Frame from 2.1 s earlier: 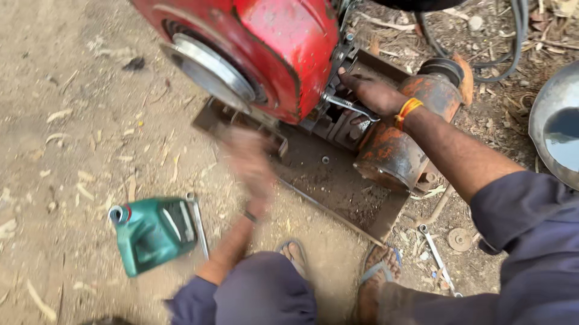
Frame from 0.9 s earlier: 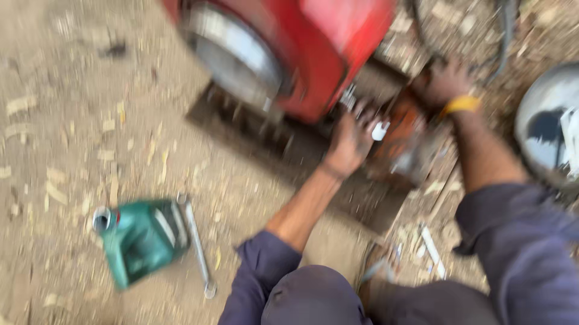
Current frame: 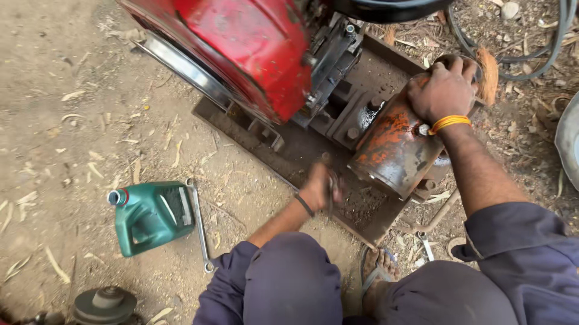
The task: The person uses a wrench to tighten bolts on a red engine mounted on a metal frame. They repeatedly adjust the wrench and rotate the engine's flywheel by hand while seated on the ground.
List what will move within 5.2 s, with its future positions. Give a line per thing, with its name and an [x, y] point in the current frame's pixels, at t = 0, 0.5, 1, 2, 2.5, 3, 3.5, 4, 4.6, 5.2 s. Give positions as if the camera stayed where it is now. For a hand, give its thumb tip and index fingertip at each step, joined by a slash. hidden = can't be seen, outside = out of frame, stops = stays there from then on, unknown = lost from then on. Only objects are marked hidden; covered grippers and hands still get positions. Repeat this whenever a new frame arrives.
silver open-end wrench: [329, 188] [328, 168] [343, 111] [341, 117] [346, 117] [342, 120] [340, 119] [330, 133] [346, 113] [341, 102]
left hand: [323, 146]/[334, 167] [330, 147]/[333, 163] [324, 96]/[341, 109] [332, 91]/[347, 109] [335, 90]/[350, 108] [329, 102]/[347, 114] [334, 100]/[350, 122] [324, 112]/[338, 137] [359, 107]/[366, 102] [354, 100]/[368, 97]
right hand: [411, 83]/[435, 71] [406, 83]/[433, 71] [410, 85]/[435, 74] [419, 83]/[437, 70] [421, 82]/[438, 70] [423, 82]/[441, 69] [430, 82]/[454, 63] [418, 89]/[434, 78] [413, 84]/[438, 69] [416, 82]/[438, 66]

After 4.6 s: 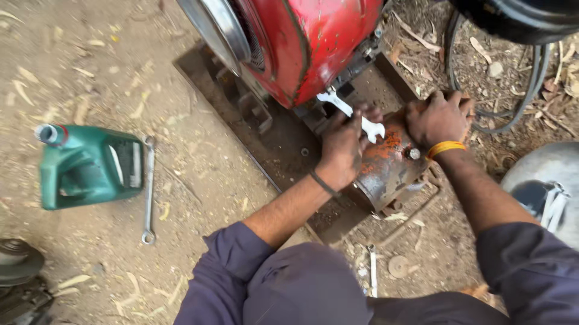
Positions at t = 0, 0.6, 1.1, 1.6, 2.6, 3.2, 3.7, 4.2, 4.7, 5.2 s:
silver open-end wrench: [351, 114] [350, 102] [367, 111] [375, 81] [341, 111] stops
left hand: [359, 112]/[367, 110] [356, 103]/[370, 105] [356, 97]/[366, 96] [360, 77]/[371, 70] [337, 96]/[341, 94] [332, 89]/[340, 93] [330, 88]/[340, 94] [332, 88]/[341, 91] [332, 88]/[341, 92] [319, 97]/[341, 107]

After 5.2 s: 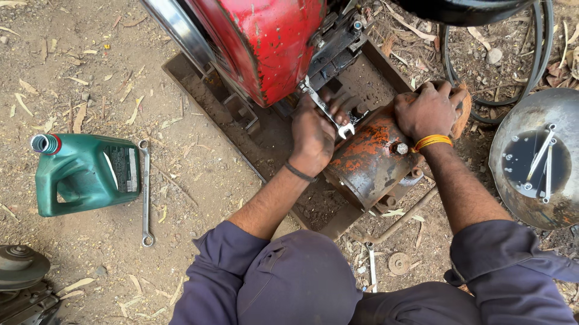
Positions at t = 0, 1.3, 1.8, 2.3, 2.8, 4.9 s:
silver open-end wrench: [326, 108] [317, 117] [332, 122] [357, 87] hidden hidden
left hand: [306, 93]/[328, 102] [306, 100]/[321, 122] [346, 109]/[350, 134] [352, 108]/[345, 119] [381, 63]/[377, 63] [304, 49]/[315, 43]
right hand: [399, 99]/[423, 96] [403, 103]/[428, 94] [426, 69]/[427, 68] [365, 35]/[345, 46] [372, 30]/[360, 26] [337, 36]/[348, 35]

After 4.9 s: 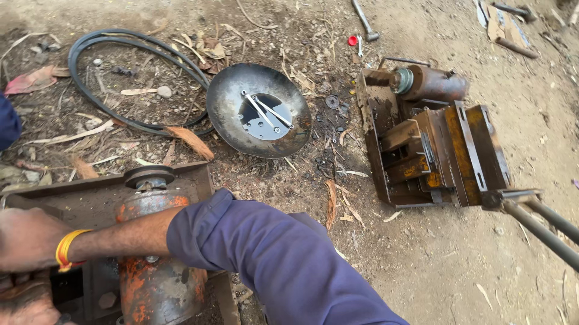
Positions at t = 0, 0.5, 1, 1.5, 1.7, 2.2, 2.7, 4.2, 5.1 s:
silver open-end wrench: hidden outside outside [34, 195] [50, 181] [70, 199] [58, 192] hidden hidden
left hand: outside outside outside [19, 234]/[26, 219] [27, 243]/[27, 228] [38, 238]/[42, 224] [9, 238]/[16, 224] [36, 237]/[38, 224] [43, 242]/[15, 243]
right hand: outside outside outside [55, 154]/[55, 153] [52, 134]/[53, 135] [27, 209]/[36, 209] [26, 207]/[40, 202] [41, 182]/[22, 176] [48, 215]/[53, 220]

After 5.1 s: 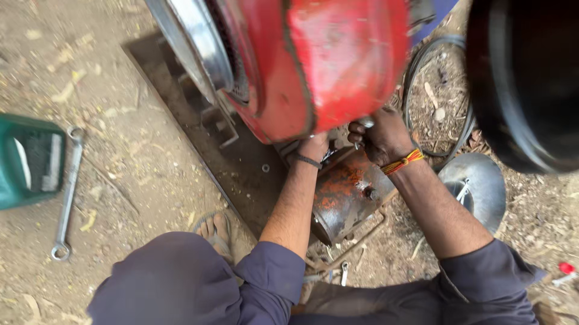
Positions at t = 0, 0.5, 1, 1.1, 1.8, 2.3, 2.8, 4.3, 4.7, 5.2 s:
silver offset ring spanner: [344, 274] [344, 274] [344, 274] [344, 274] [344, 274] [344, 274] [344, 274] [344, 274] [344, 274] [326, 281]
left hand: [330, 102]/[317, 82] [323, 101]/[314, 84] [331, 104]/[337, 104] [331, 94]/[334, 93] [320, 71]/[331, 72] [325, 70]/[321, 57] [338, 81]/[330, 66] [323, 96]/[319, 98] [257, 88]/[249, 89] [288, 83]/[274, 81]
right hand: [363, 103]/[361, 108] [391, 101]/[395, 77] [377, 95]/[374, 99] [367, 97]/[362, 107] [360, 105]/[356, 95] [363, 84]/[365, 62] [390, 42]/[383, 35] [369, 90]/[361, 101] [417, 249]/[422, 262] [324, 290]/[330, 292]

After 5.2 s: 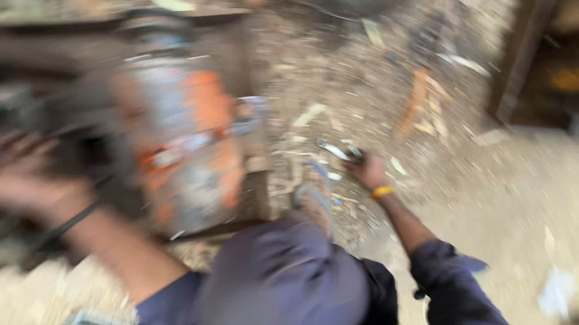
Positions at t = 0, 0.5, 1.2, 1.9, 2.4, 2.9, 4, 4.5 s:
silver offset ring spanner: [340, 153] [303, 142] [149, 98] [168, 114] [156, 120] [148, 125] [156, 131] [164, 126]
left hand: [39, 127]/[47, 134] [12, 94]/[75, 80] [85, 66]/[113, 46] unknown
right hand: [344, 162]/[352, 154] [351, 92]/[354, 89] [53, 76]/[105, 92] [146, 142]/[174, 136] [103, 122]/[131, 118] [40, 72]/[66, 76] outside outside

